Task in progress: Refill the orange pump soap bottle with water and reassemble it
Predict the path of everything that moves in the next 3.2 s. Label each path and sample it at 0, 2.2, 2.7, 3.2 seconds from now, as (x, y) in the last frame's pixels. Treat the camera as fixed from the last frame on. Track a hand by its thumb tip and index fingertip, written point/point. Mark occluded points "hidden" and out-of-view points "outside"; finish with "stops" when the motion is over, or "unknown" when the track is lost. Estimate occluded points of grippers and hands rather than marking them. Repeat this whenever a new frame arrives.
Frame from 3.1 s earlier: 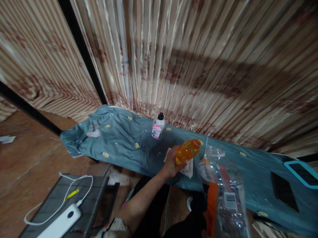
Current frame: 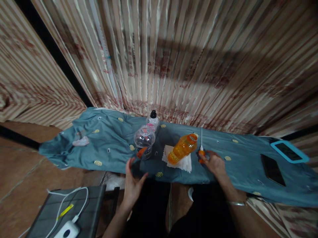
orange pump head with tube: (202, 155) hidden hidden (179, 122)
left hand: (146, 169)/(132, 157) (183, 159)/(181, 142) stops

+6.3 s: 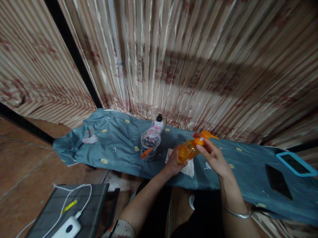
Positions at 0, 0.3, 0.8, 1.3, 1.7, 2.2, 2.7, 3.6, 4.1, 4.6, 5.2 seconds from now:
right hand: (196, 145)/(194, 139) (192, 143)/(194, 138) (190, 145)/(196, 142) (192, 142)/(198, 140) (192, 143)/(194, 139) (193, 143)/(194, 139) (193, 143)/(194, 140) (192, 143)/(194, 139) (191, 142)/(194, 140) (192, 142)/(194, 140) (189, 159)/(192, 157)

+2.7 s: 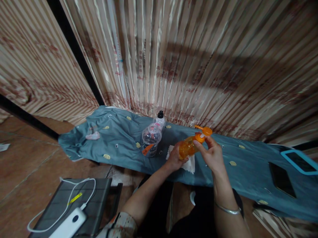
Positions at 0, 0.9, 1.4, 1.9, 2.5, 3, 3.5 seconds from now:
orange pump head with tube: (204, 134) (204, 134) (204, 134) (204, 134) (202, 132) (197, 128) (201, 131)
right hand: (193, 139)/(195, 136) (193, 139)/(195, 135) (192, 138)/(195, 136) (192, 138)/(195, 136) (189, 155)/(193, 153) (189, 160)/(191, 162) unknown

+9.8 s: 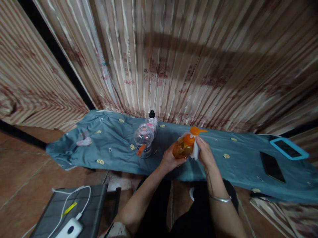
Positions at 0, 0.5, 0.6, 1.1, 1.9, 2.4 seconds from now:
orange soap bottle: (183, 147) (184, 149) (183, 148) (181, 149) (180, 149) (173, 148)
orange pump head with tube: (194, 133) (194, 134) (193, 134) (191, 133) (190, 133) (176, 129)
white tissue: (195, 150) (188, 162) (186, 163) (186, 167) (182, 167) (195, 159)
left hand: (188, 161)/(180, 142) (188, 162)/(181, 144) (187, 161)/(181, 146) (187, 161)/(174, 143) (185, 164)/(176, 140) (179, 160)/(167, 141)
right hand: (195, 135)/(191, 136) (185, 145)/(182, 146) (185, 146)/(182, 147) (189, 159)/(184, 155) (182, 148)/(179, 147) (199, 154)/(195, 153)

